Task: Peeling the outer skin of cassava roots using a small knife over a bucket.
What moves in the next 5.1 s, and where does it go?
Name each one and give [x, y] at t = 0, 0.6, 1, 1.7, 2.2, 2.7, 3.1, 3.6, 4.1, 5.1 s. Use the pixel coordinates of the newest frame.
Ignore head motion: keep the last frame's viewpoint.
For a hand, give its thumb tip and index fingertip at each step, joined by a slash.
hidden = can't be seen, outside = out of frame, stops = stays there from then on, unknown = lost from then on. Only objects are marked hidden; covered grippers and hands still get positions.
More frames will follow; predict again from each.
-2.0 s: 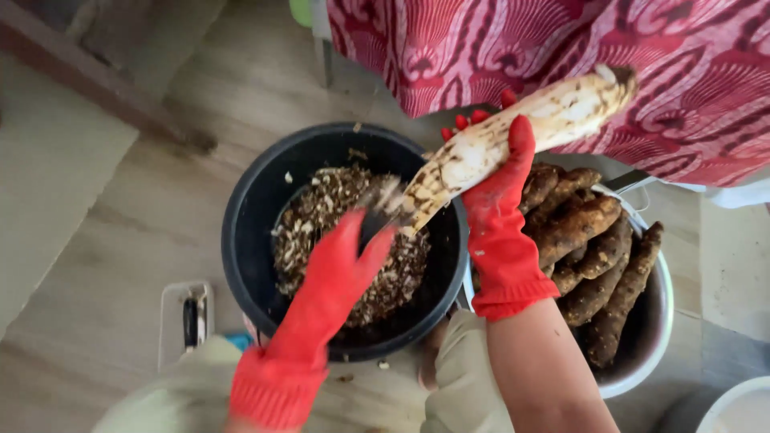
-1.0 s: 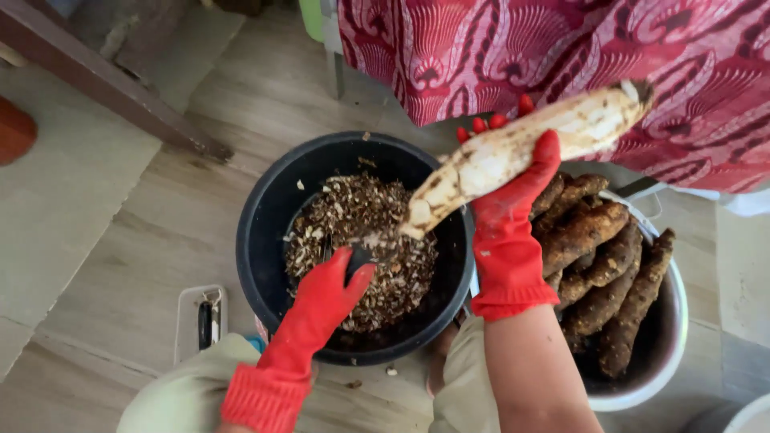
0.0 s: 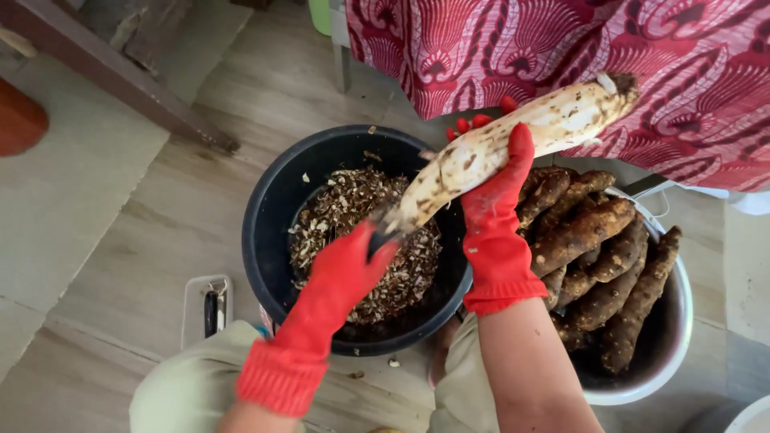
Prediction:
large partly peeled cassava root: [510, 140] [510, 142] [502, 145] [498, 150] [489, 136] [524, 139] [515, 136] [510, 134] [541, 153] [536, 149]
black-handled Y peeler: [381, 235] [370, 250] [375, 229] [360, 230] [389, 186] [364, 240] [397, 217] [411, 195] [370, 218] [381, 236]
left hand: [400, 249]/[381, 241] [381, 258]/[363, 251] [390, 234]/[375, 231] [369, 214]/[370, 217] [393, 192]/[380, 189] [371, 243]/[366, 239] [419, 222]/[403, 213] [430, 199]/[423, 201] [383, 216]/[370, 222] [392, 244]/[395, 244]
right hand: [526, 131]/[508, 102] [513, 131]/[515, 114] [507, 130]/[498, 113] [525, 134]/[503, 112] [503, 126]/[465, 122] [555, 126]/[507, 110] [531, 129]/[484, 113] [532, 144]/[485, 118] [592, 150]/[552, 108] [577, 150]/[530, 89]

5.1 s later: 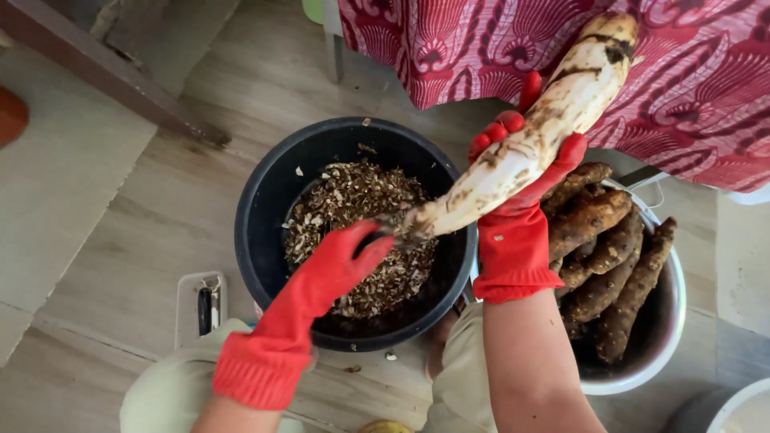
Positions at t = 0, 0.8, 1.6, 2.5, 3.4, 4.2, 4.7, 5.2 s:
large partly peeled cassava root: [538, 142] [524, 147] [535, 153] [476, 129] [508, 136] [544, 135] [535, 135] [535, 136]
black-handled Y peeler: [379, 233] [406, 218] [399, 211] [415, 204] [399, 189] [435, 179] [390, 191] [389, 192]
left hand: [390, 241]/[393, 240] [419, 226]/[420, 220] [408, 230]/[418, 216] [429, 211]/[412, 209] [417, 208]/[406, 213] [463, 189]/[442, 194] [404, 202]/[396, 217] [409, 201]/[389, 215]
right hand: [580, 143]/[531, 79] [574, 146]/[518, 84] [587, 151]/[533, 84] [491, 115]/[455, 123] [538, 126]/[483, 116] [602, 139]/[523, 107] [588, 144]/[513, 112] [581, 154]/[529, 100]

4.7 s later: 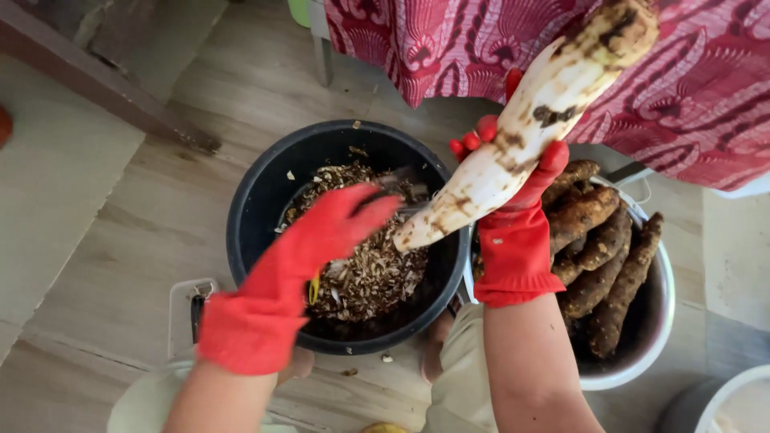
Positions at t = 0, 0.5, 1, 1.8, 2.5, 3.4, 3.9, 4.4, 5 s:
large partly peeled cassava root: [525, 135] [525, 135] [525, 128] [516, 124] [515, 126] [417, 225] [427, 230] [413, 250] [410, 259]
black-handled Y peeler: [383, 192] [382, 193] [356, 208] [422, 203] [347, 225] [357, 186] [373, 184] [370, 218] [348, 191]
left hand: [397, 203]/[389, 218] [401, 203]/[382, 216] [369, 222]/[353, 227] [437, 218]/[418, 204] [358, 235]/[342, 230] [370, 200]/[360, 195] [355, 170]/[370, 177] [383, 179]/[366, 198] [370, 186]/[362, 200]
right hand: [576, 143]/[503, 112] [571, 152]/[519, 100] [568, 139]/[501, 116] [549, 128]/[489, 110] [538, 119]/[490, 108] [440, 173]/[384, 202] [433, 225]/[411, 206] [411, 257]/[402, 208] [411, 277]/[403, 225]

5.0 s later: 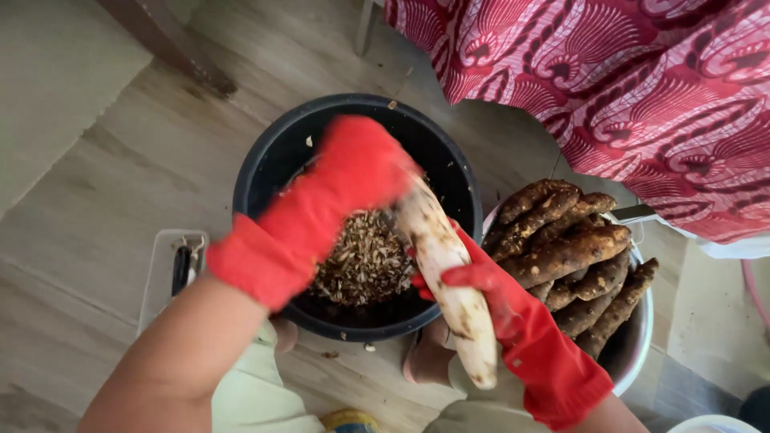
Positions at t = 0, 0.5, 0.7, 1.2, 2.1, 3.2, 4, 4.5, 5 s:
large partly peeled cassava root: [440, 259] [453, 255] [453, 252] [443, 255] [434, 251] [426, 252] [425, 239] [430, 240] [442, 246]
black-handled Y peeler: [390, 175] [375, 149] [385, 161] [412, 194] hidden hidden [341, 132] [397, 135] [428, 214]
left hand: [411, 174]/[398, 187] [374, 135]/[357, 139] [444, 185]/[423, 192] [423, 164]/[398, 176] [411, 182]/[393, 185] [421, 186]/[410, 186] [336, 111]/[320, 109] [394, 104]/[386, 131] [436, 181]/[420, 179]
right hand: [443, 278]/[435, 221] [464, 269]/[441, 234] [465, 247]/[436, 235] [439, 268]/[434, 213] [403, 285]/[420, 206] [394, 289]/[415, 219] [406, 288]/[430, 200] [440, 217]/[407, 231] [465, 202]/[423, 232]

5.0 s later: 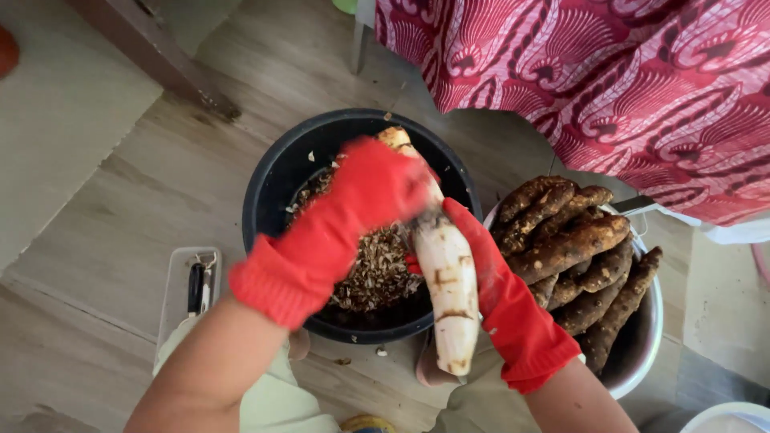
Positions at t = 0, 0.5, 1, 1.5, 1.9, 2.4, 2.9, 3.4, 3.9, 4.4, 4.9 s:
large partly peeled cassava root: [440, 247] [458, 261] [469, 253] [502, 191] [537, 140] [561, 160] [566, 173] [563, 149] [519, 189] [503, 161] [508, 166]
black-handled Y peeler: [421, 214] [376, 155] [353, 131] [369, 187] [414, 212] [466, 188] [381, 249] [379, 291] stops
yellow-handled peeling knife: [324, 257] [324, 257] [324, 257] [324, 257] [324, 257] [324, 257] [324, 257] [324, 257] [333, 244] [332, 262] [477, 164]
left hand: [429, 185]/[415, 185] [377, 119]/[352, 146] [353, 111]/[346, 122] [381, 154]/[385, 175] [425, 165]/[436, 201] [456, 188]/[445, 174] [378, 247]/[367, 248] [362, 240]/[344, 238] [329, 270]/[317, 274] [339, 275]/[331, 276] [441, 182]/[439, 183]
right hand: [460, 204]/[421, 234] [468, 321]/[468, 223] [486, 204]/[427, 237] [507, 178]/[456, 198] [527, 154]/[474, 140] [538, 153]/[519, 162] [554, 162]/[539, 169] [545, 152]/[518, 163] [527, 171]/[493, 185] [479, 170]/[490, 169] [517, 159]/[482, 169]

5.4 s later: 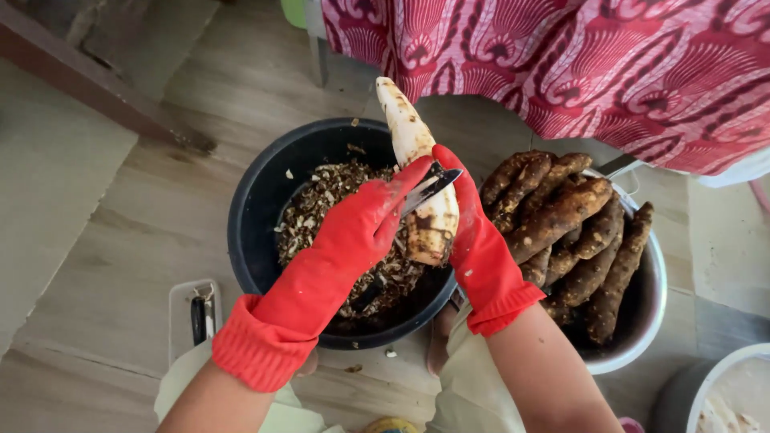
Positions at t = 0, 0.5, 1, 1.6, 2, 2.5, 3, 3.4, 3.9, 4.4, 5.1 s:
large partly peeled cassava root: [420, 171] [416, 172] [418, 176] [417, 176] [404, 171] [403, 166] [410, 163] [410, 166] [411, 156] [406, 155] [410, 173]
yellow-handled peeling knife: [421, 192] [430, 186] [429, 205] [430, 228] [409, 182] [407, 199] [415, 209] [413, 210] [356, 178] [405, 176] [418, 191]
left hand: [399, 203]/[422, 163] [442, 262]/[431, 167] [439, 263]/[435, 181] [440, 261]/[445, 207] [430, 264]/[413, 152] [433, 259]/[415, 161] [432, 253]/[421, 174] [422, 243]/[417, 183] [356, 194]/[359, 159] [395, 197]/[410, 155] [431, 236]/[421, 170]
right hand: [437, 149]/[394, 166] [432, 154]/[394, 173] [429, 162]/[413, 166] [428, 151]/[407, 156] [420, 159]/[397, 164] [419, 159]/[392, 166] [428, 155]/[399, 161] [430, 152]/[398, 159] [434, 145]/[402, 153] [432, 167]/[411, 162] [433, 186]/[432, 154]

